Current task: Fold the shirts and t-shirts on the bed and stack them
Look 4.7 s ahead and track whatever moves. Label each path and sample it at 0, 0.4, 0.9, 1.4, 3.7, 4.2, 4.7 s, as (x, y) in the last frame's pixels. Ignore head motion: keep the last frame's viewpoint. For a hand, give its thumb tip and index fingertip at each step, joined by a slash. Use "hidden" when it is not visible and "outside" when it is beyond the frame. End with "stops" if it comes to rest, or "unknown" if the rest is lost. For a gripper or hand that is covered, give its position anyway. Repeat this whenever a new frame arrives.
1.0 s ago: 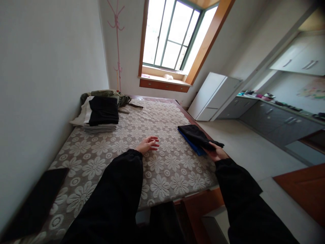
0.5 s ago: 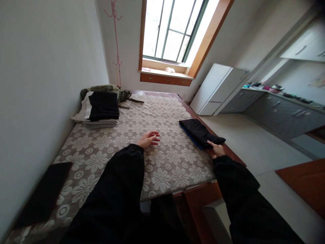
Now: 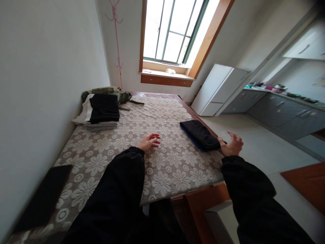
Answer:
black "Remain free" t-shirt: (104, 108) (104, 108) (104, 108) (104, 108) (137, 147) (135, 144) (157, 152)
left hand: (159, 139)/(159, 137) (160, 140)/(160, 138) (160, 141)/(161, 139) (143, 129)/(142, 126) (124, 148)/(132, 146) (122, 144)/(122, 142) (126, 163)/(121, 157)

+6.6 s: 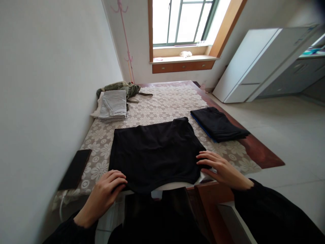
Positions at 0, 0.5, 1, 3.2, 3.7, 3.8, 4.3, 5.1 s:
black "Remain free" t-shirt: (156, 155) (160, 180) (170, 204) (159, 166) (160, 170) (160, 170) (158, 169) (158, 167)
left hand: (123, 185)/(126, 183) (115, 204)/(119, 197) unknown
right hand: (203, 169)/(197, 166) (223, 210)/(214, 197) (265, 131)/(249, 134) (204, 201)/(199, 201) (214, 215)/(207, 212) (214, 214)/(207, 209) (205, 171)/(205, 171) (215, 133)/(209, 131)

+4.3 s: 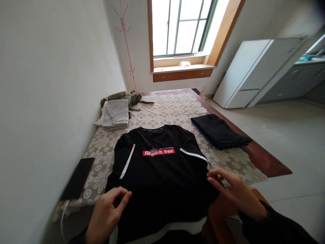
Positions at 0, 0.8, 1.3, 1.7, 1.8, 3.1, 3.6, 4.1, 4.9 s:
black "Remain free" t-shirt: (160, 178) (161, 175) (161, 175) (161, 175) (160, 175) (160, 174) (161, 173) (160, 169) (161, 175)
left hand: (130, 193)/(128, 201) (98, 154)/(102, 148) (101, 165)/(97, 153) (114, 144)/(114, 143) (117, 144)/(116, 144) (126, 136)/(123, 136) (139, 130)/(137, 130) (137, 129)/(137, 126) (145, 145)/(140, 135)
right hand: (208, 180)/(208, 180) (216, 140)/(211, 139) (218, 147)/(215, 138) (193, 131)/(192, 130) (189, 132)/(190, 132) (184, 130)/(183, 128) (169, 126)/(170, 126) (170, 125)/(171, 123) (169, 141)/(171, 130)

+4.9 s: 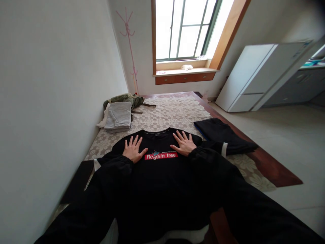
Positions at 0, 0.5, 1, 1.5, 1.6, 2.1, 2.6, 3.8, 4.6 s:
black "Remain free" t-shirt: (162, 180) (162, 180) (162, 180) (162, 180) (162, 180) (162, 180) (162, 180) (155, 178) (158, 177)
left hand: (147, 149)/(142, 139) (162, 184)/(157, 161) (163, 207)/(160, 173) (139, 198)/(151, 176) (139, 200)/(151, 176) (176, 217)/(176, 185) (199, 153)/(198, 152) (186, 145)/(186, 141) (194, 136)/(195, 134)
right hand: (171, 146)/(173, 135) (168, 173)/(167, 155) (174, 197)/(172, 172) (202, 194)/(191, 172) unknown

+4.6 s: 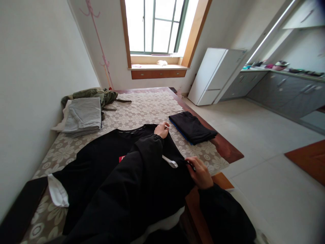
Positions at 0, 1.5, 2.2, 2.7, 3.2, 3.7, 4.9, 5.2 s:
left hand: (168, 130)/(169, 127) (161, 169)/(161, 155) (73, 196)/(54, 196) (93, 199)/(106, 186) (77, 203)/(87, 198) (76, 205)/(86, 201) (65, 204)/(73, 198) (66, 205)/(73, 199)
right hand: (188, 164)/(184, 160) (165, 148)/(163, 136) (104, 168)/(99, 160) (104, 145)/(101, 145) (118, 155)/(105, 144) (104, 146)/(101, 141) (92, 143)/(87, 143) (90, 144)/(87, 143)

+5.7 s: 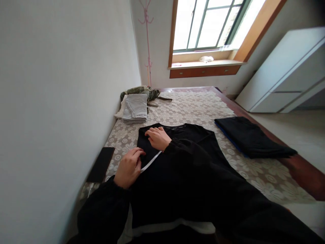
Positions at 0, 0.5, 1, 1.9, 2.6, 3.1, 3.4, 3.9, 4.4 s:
left hand: (138, 160)/(145, 155) (144, 134)/(147, 130) (141, 130)/(139, 131) (141, 130)/(140, 129) (142, 129)/(140, 130) (142, 128)/(140, 130) (141, 128)/(140, 129) (157, 134)/(156, 127) (159, 135)/(158, 126)
right hand: (150, 138)/(146, 136) (216, 133)/(208, 131) (209, 132)/(210, 132) (211, 133)/(211, 133) (207, 131)/(209, 131) (208, 129)/(209, 131) (208, 129)/(208, 130) (188, 133)/(187, 125) (189, 134)/(188, 124)

